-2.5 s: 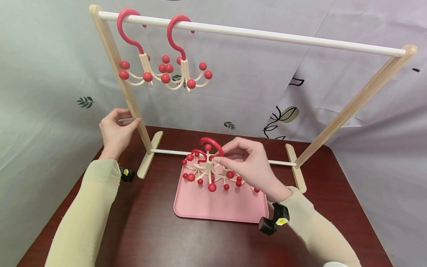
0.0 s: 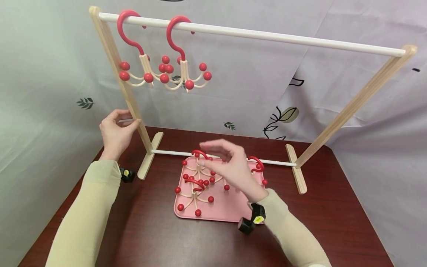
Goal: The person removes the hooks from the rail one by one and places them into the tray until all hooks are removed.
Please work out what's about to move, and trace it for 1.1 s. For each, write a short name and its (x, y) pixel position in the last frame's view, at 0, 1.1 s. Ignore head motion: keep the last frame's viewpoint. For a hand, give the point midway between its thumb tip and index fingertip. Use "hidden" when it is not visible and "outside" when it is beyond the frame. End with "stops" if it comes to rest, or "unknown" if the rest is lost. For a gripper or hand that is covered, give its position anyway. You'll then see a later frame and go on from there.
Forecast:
right hand: (197, 155) (171, 49)

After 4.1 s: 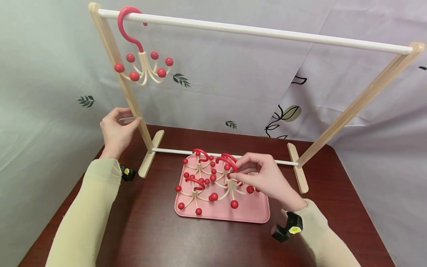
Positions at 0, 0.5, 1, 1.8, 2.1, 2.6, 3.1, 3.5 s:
red and cream multi-prong hook: (231, 183) (226, 198) stops
right hand: (231, 174) (228, 194) (226, 196) (232, 184) (236, 174) (235, 157) (224, 133) (211, 99)

